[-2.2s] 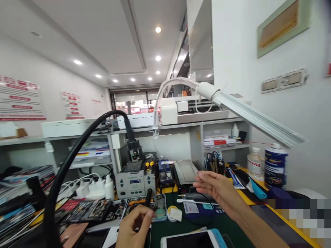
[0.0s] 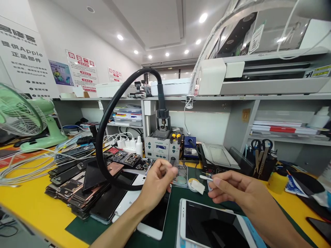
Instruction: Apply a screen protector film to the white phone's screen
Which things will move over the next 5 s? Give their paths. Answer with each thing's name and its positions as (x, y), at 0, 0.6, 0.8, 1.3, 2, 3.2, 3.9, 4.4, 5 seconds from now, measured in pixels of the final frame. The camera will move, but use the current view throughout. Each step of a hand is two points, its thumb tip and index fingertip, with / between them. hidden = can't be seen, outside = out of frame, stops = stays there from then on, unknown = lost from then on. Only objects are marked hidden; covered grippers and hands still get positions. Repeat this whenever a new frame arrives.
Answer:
backing film with green and white label: (179, 167) (175, 169) (174, 168) (176, 170) (174, 167) (174, 172) (174, 171) (168, 174) (170, 173)
left hand: (176, 167)/(171, 170) (177, 166)/(176, 174) (175, 164)/(177, 173) (181, 172)/(174, 176) (179, 171)/(176, 177) (177, 174)/(172, 176) (178, 171)/(174, 176) (173, 163)/(171, 171) (162, 154)/(173, 165)

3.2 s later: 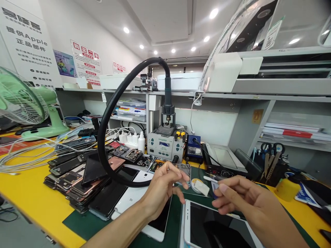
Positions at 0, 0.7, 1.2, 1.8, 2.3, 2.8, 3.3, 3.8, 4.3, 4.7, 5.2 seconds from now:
clear screen protector: (217, 173) (217, 172) (217, 170) (219, 169) (218, 169) (222, 167) (217, 165) (218, 169) (235, 161) (221, 169) (210, 177)
backing film with green and white label: (180, 172) (180, 171) (172, 173) (174, 172) (178, 173) (183, 165) (189, 153) (188, 164) (190, 154) (190, 161) (183, 163)
left hand: (183, 174)/(177, 176) (185, 170)/(179, 176) (179, 162)/(176, 170) (167, 152)/(178, 164) (178, 161)/(175, 170) (188, 171)/(184, 177) (190, 172)/(190, 183) (194, 178)/(196, 189) (192, 173)/(192, 183) (189, 170)/(186, 175) (203, 184)/(200, 184)
right hand: (217, 183)/(214, 192) (216, 181)/(215, 191) (216, 180)/(216, 192) (219, 179)/(220, 192) (220, 178)/(220, 190) (227, 172)/(223, 182) (229, 171)/(221, 171) (230, 169)/(225, 185) (257, 163)/(231, 174) (224, 173)/(218, 183) (207, 186)/(204, 196)

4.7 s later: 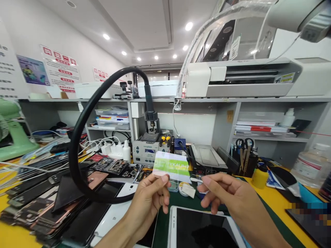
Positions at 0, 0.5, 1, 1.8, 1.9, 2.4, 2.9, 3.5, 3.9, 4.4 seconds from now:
clear screen protector: (199, 170) (190, 180) (193, 179) (196, 178) (195, 178) (196, 178) (193, 181) (195, 177) (197, 175) (198, 175)
backing film with green and white label: (171, 167) (165, 170) (160, 155) (160, 153) (160, 154) (167, 157) (164, 164) (157, 160) (161, 163) (163, 158)
left hand: (170, 176)/(168, 181) (183, 188)/(183, 188) (171, 177)/(170, 179) (179, 188)/(173, 190) (180, 188)/(172, 190) (172, 178)/(176, 185) (172, 180)/(170, 182) (167, 176)/(172, 177) (158, 166)/(161, 175) (150, 161)/(162, 174)
right hand: (201, 174)/(198, 184) (186, 189)/(186, 200) (189, 191)/(190, 206) (193, 188)/(193, 202) (193, 189)/(192, 203) (193, 188)/(193, 202) (190, 192)/(192, 207) (195, 186)/(193, 198) (197, 184)/(196, 195) (196, 183)/(195, 195)

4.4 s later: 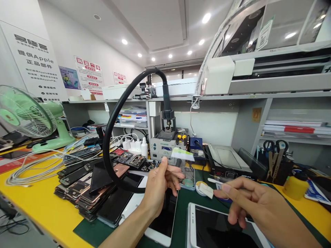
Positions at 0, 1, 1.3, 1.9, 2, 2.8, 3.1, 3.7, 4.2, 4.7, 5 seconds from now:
clear screen protector: (220, 176) (209, 180) (214, 184) (216, 183) (218, 183) (177, 170) (169, 164) (166, 161) stops
small white cleaning wipe: (206, 191) (206, 191) (206, 191) (206, 191) (206, 191) (206, 191) (203, 189) (201, 203) (200, 223) (203, 214) (205, 209)
left hand: (171, 157)/(181, 171) (188, 179)/(189, 179) (188, 182)/(190, 179) (189, 180)/(187, 175) (190, 181)/(187, 175) (173, 162)/(171, 154) (168, 159)/(165, 151) stops
right hand: (219, 183)/(216, 196) (251, 182)/(236, 191) (258, 195)/(242, 198) (263, 208)/(248, 197) (264, 209)/(248, 198) (218, 184)/(216, 184) (202, 189)/(207, 190) (210, 206)/(209, 218) (219, 238)/(209, 244) outside (215, 210)/(209, 214)

